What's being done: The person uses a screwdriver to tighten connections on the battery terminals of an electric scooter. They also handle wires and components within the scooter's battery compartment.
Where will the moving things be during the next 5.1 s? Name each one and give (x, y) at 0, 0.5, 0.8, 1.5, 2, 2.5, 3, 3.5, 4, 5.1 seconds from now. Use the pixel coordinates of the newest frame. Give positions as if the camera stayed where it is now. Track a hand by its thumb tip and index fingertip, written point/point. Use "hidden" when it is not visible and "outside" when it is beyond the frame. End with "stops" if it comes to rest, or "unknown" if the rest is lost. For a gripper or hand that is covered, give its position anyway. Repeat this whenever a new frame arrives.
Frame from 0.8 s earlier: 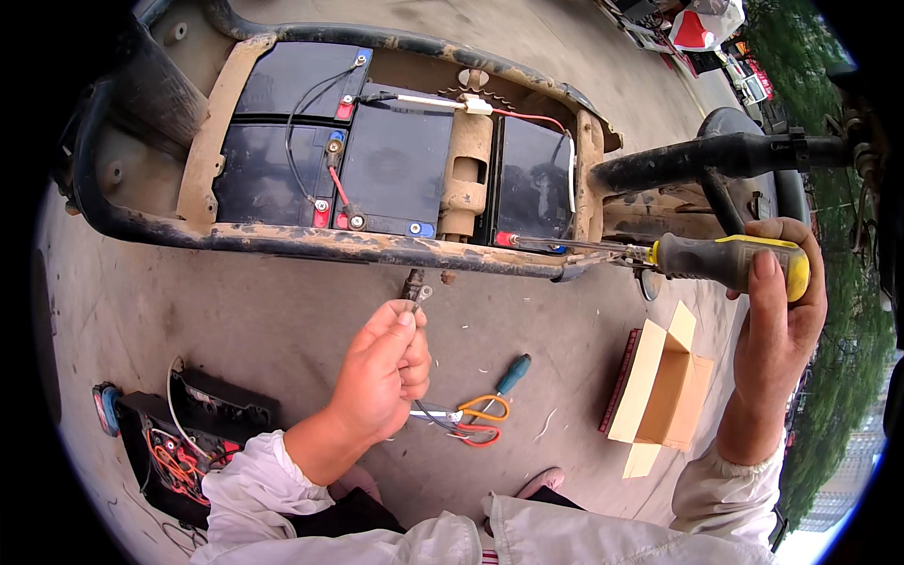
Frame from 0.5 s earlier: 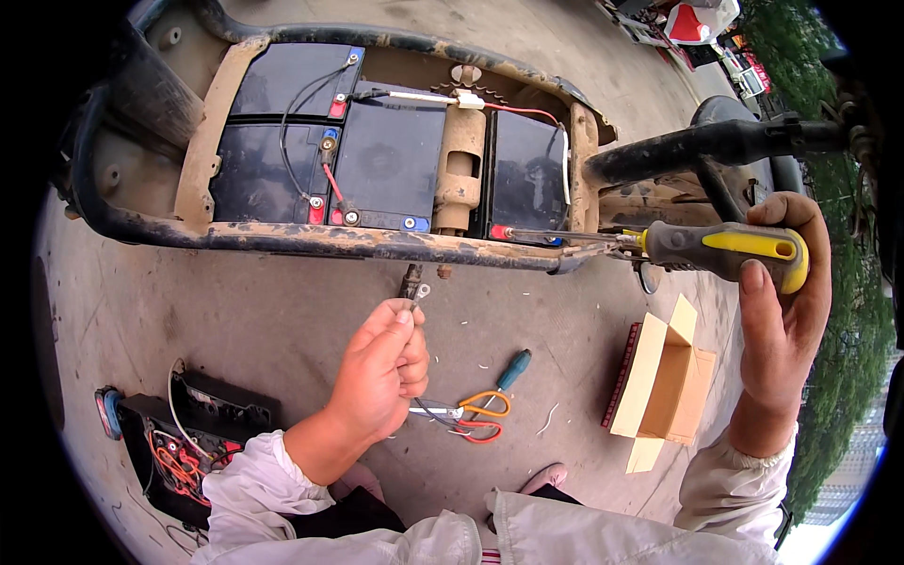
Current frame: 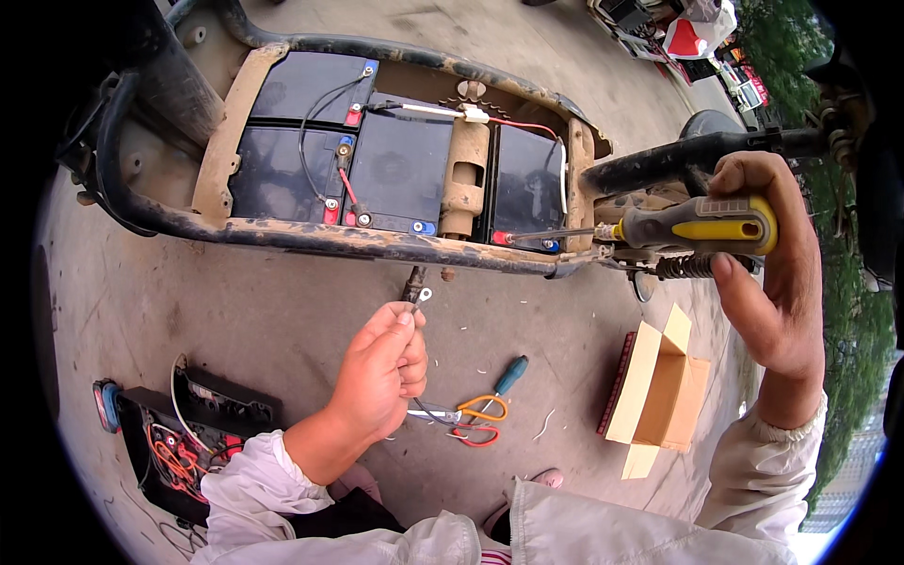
yellow and gray screwdriver: (653, 227) (654, 236) (654, 237) (662, 226) (665, 228) (663, 225) (674, 228) (675, 232) (666, 233) (659, 215)
black wire with ring terminals: (412, 362) (415, 364) (414, 364) (366, 265) (446, 212) (447, 210) (449, 206) (452, 209) (452, 208) (449, 194)
left hand: (406, 313)/(421, 320) (410, 315)/(426, 323) (411, 316)/(423, 326) (438, 218)/(437, 216) (494, 207)/(482, 204) (489, 209)/(481, 205) (492, 211)/(486, 210) (494, 218)/(491, 217) (495, 219)/(491, 219) (410, 205)/(419, 194)
right hand: (727, 229)/(719, 180) (711, 215)/(718, 217) (715, 252)/(722, 196) (708, 215)/(721, 180) (712, 227)/(716, 188) (708, 231)/(718, 163) (722, 230)/(733, 176) (719, 234)/(729, 188) (711, 240)/(721, 191) (706, 211)/(708, 154)

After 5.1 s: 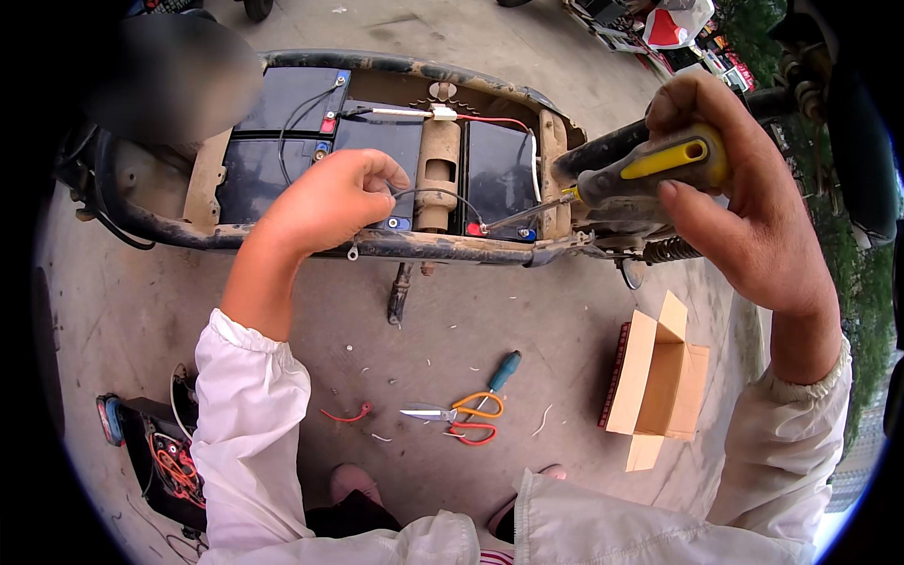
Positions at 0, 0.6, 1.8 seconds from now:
black wire with ring terminals: (421, 191) (445, 168) (445, 169)
left hand: (383, 203)/(393, 193) (405, 194)/(418, 189) (402, 198)/(416, 191)
right hand: (657, 170)/(657, 117) (637, 157)/(644, 114) (644, 162)/(658, 142)

